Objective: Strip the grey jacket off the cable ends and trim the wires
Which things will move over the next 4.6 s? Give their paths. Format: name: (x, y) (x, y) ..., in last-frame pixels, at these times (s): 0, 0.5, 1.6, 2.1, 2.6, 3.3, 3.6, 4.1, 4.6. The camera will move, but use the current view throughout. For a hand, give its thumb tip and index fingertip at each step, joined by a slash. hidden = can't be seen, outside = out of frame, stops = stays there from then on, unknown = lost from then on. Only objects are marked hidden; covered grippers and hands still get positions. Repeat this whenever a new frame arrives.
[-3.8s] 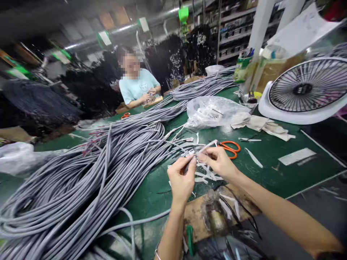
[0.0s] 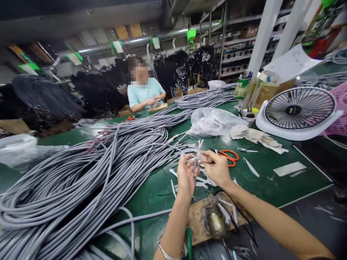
grey cable with stripped end: (196, 162) (195, 156) (201, 161) (209, 157) (202, 158) stops
short thin black tube: (206, 162) (216, 159) (219, 161) hidden hidden (218, 154) (215, 153) (218, 153) (213, 155)
left hand: (185, 154)/(194, 157) (195, 158)/(197, 164) (202, 165)/(206, 160) (210, 165)/(213, 162) (204, 168)/(194, 176) (200, 162)/(203, 169) (201, 162)/(201, 172) stops
right hand: (199, 156)/(200, 158) (205, 159)/(204, 156) (209, 153)/(207, 158) (217, 152)/(213, 155) (214, 145)/(214, 141) (203, 156)/(202, 146) (203, 157)/(205, 150) (203, 158)/(206, 149) (203, 155)/(205, 150)

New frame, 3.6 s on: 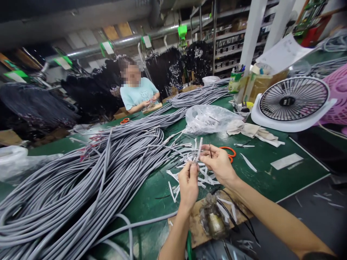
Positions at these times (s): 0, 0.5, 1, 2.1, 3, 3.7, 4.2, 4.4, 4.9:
grey cable with stripped end: (197, 158) (197, 159) (196, 160) (196, 161) (198, 161) (199, 163) (195, 164) (199, 162) (203, 164)
left hand: (196, 163)/(198, 173) (195, 163)/(197, 173) (194, 164)/(197, 175) (194, 167)/(194, 179) (197, 169)/(198, 162) (201, 170)/(203, 178) (198, 171)/(190, 180) (200, 169)/(193, 172) (205, 169)/(197, 167)
right hand: (199, 157)/(200, 149) (198, 158)/(202, 149) (199, 155)/(201, 149) (213, 140)/(217, 152) (218, 141)/(218, 142) (204, 161)/(207, 158) (211, 146)/(212, 143) (204, 165)/(196, 147) (202, 155)/(207, 149)

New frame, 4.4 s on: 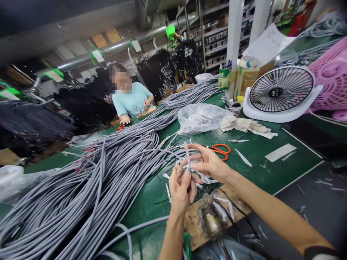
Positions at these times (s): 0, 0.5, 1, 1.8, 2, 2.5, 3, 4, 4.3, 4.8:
grey cable with stripped end: (189, 165) (194, 166) (192, 165) (182, 168) (184, 168) (182, 165) (184, 166) (186, 169) stops
short thin black tube: hidden (205, 154) (206, 151) (209, 148) (203, 149) (213, 157) (213, 158) hidden hidden hidden
left hand: (190, 171)/(184, 175) (196, 170)/(189, 168) (194, 174)/(191, 162) (179, 165)/(188, 163) (178, 168)/(189, 165) (184, 170)/(184, 165) (184, 171)/(184, 162) (184, 177)/(195, 177) (185, 177)/(196, 177) (185, 175)/(193, 175)
right hand: (193, 167)/(186, 149) (193, 157)/(197, 149) (227, 123)/(230, 123) (194, 155)/(197, 145) (194, 150)/(199, 144) (198, 153)/(200, 162) (197, 153)/(198, 154) (200, 160)/(201, 164) stops

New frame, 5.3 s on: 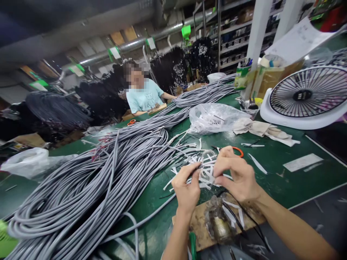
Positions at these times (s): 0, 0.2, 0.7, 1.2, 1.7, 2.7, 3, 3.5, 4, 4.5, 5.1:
grey cable with stripped end: (198, 168) (199, 169) (192, 162) (197, 164) (193, 170) (195, 169) (195, 170) (196, 168) (195, 167) (195, 165) (175, 173)
short thin black tube: hidden hidden hidden hidden (208, 174) (212, 171) (211, 172) (212, 170) (213, 167) (210, 165) (259, 144)
left hand: (198, 171)/(202, 165) (199, 167)/(203, 165) (192, 165)/(193, 159) (200, 168)/(197, 160) (190, 168)/(192, 167) (180, 163)/(179, 159) (207, 176)/(186, 152) (193, 169)/(193, 170) (172, 165)/(172, 172) (203, 170)/(194, 154) (177, 170)/(183, 173)
right hand: (213, 179)/(218, 180) (244, 156)/(237, 158) (202, 167)/(198, 166) (204, 166)/(201, 165) (198, 171)/(194, 171) (200, 167)/(210, 178) (199, 168)/(209, 178) (200, 165)/(206, 174) (201, 164)/(209, 174) (198, 163)/(205, 173) (220, 143)/(220, 151)

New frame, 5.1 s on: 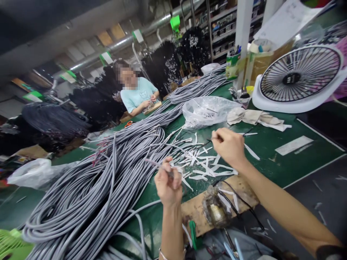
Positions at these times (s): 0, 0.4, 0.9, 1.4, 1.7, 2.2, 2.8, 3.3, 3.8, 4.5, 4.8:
grey cable with stripped end: (167, 168) (174, 164) (183, 164) (181, 164) (173, 163) (175, 173) (177, 174) (183, 171) (181, 172) (180, 171) (178, 170)
short thin black tube: (247, 132) (232, 142) (212, 156) (207, 157) (213, 152) (212, 157) (206, 162) (209, 157) stops
left hand: (168, 165)/(175, 167) (176, 165)/(178, 163) (194, 162)/(193, 162) (179, 166)/(187, 166) (175, 166)/(181, 171) (185, 163)/(188, 163) (188, 165)/(190, 168) (194, 166)/(194, 168) (192, 168)/(193, 172) (190, 164)/(191, 169) (186, 163)/(188, 163)
right hand: (211, 136)/(211, 143) (191, 157)/(190, 160) (195, 156)/(190, 150) (192, 160)/(192, 161) (197, 152)/(196, 154) (197, 156)/(198, 165) (197, 163)/(193, 164) (195, 162)/(197, 165) (195, 164)/(198, 166) (196, 161)/(194, 152) (196, 156)/(196, 158)

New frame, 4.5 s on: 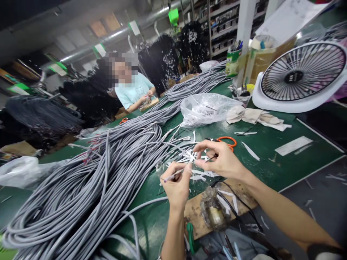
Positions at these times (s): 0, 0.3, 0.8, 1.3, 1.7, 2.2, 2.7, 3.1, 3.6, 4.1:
grey cable with stripped end: (179, 172) (176, 171) (180, 171) (180, 169) (155, 170) (183, 159) (185, 163) (191, 158) (183, 166) (189, 164)
short thin black tube: (211, 158) (210, 159) (208, 159) (206, 163) (204, 166) (202, 169) (208, 158) (218, 154) (215, 152) (214, 159)
left hand: (190, 165)/(191, 170) (185, 163)/(187, 164) (190, 165)/(192, 167) (193, 159)/(195, 160) (172, 157)/(175, 161) (195, 166)/(179, 145) (183, 165)/(192, 168) (191, 161)/(198, 163) (164, 159)/(178, 170) (164, 187)/(177, 180)
right hand: (196, 161)/(195, 152) (196, 156)/(197, 158) (192, 160)/(196, 166) (203, 151)/(206, 160) (237, 125)/(234, 138) (191, 163)/(183, 160) (204, 144)/(200, 145) (196, 153)/(194, 155) (200, 151)/(200, 154) (203, 148)/(204, 154)

